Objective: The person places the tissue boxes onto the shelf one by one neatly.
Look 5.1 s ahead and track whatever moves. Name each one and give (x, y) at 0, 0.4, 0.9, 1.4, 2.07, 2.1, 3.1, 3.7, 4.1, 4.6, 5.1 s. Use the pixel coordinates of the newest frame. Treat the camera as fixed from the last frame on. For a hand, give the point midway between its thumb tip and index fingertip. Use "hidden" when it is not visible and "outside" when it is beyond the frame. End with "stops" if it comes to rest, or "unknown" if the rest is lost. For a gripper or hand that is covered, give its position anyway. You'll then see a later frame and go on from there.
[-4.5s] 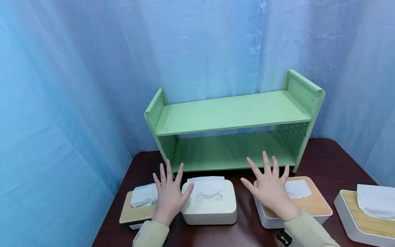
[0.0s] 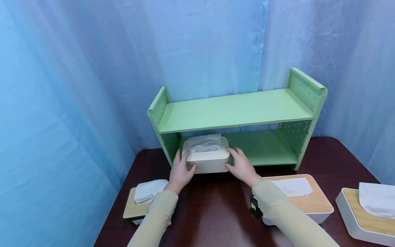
all-white tissue box: (206, 154) (206, 154) (205, 152) (202, 147) stops
left hand: (196, 157) (201, 167) (199, 168) (197, 160) unknown
right hand: (228, 156) (226, 168) unknown

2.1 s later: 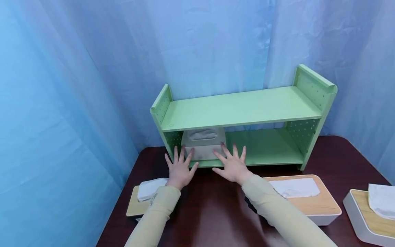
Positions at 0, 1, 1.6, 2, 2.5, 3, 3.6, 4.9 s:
white tissue box with orange wood lid: (300, 200) (300, 200) (300, 200) (300, 200) (299, 201) (298, 200) (294, 199) (271, 165)
right hand: (216, 159) (233, 163) (259, 177) (297, 176) (317, 189) (314, 198) (310, 198) (290, 169)

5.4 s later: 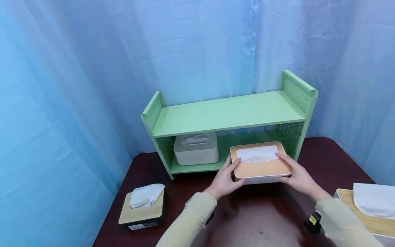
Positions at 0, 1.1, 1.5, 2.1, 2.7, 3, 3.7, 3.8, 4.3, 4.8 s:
white tissue box with orange wood lid: (260, 163) (258, 155) (258, 155) (256, 146) (255, 142) stops
left hand: (245, 168) (245, 166) (254, 180) (253, 167) (253, 160) unknown
right hand: (277, 164) (281, 164) (273, 173) (270, 161) (266, 156) (266, 157) (261, 172) (260, 175) (253, 183) (246, 190)

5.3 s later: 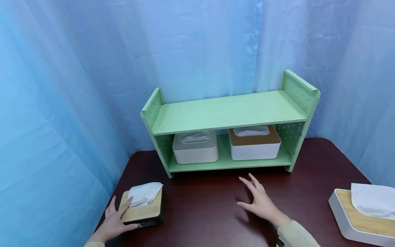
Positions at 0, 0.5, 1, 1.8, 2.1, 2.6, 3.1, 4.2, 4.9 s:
black tissue box with wood lid: (142, 205) (142, 205) (148, 205) (172, 201) (179, 200) (192, 198) (203, 198) (207, 185) (203, 151)
left hand: (140, 209) (140, 209) (145, 208) (169, 204) (176, 203) (188, 200) (196, 200) (196, 193) (189, 163)
right hand: (241, 189) (217, 186) (197, 191) (195, 196) (195, 198) (205, 199) (216, 200) (222, 191) (223, 159)

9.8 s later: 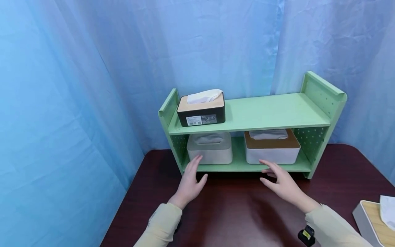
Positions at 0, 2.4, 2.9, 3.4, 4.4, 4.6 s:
white tissue box with yellow bamboo lid: (378, 223) (378, 223) (344, 211) (326, 204) (280, 195) (279, 194)
left hand: (208, 164) (256, 188) (268, 187) (284, 199) (274, 199) (272, 199)

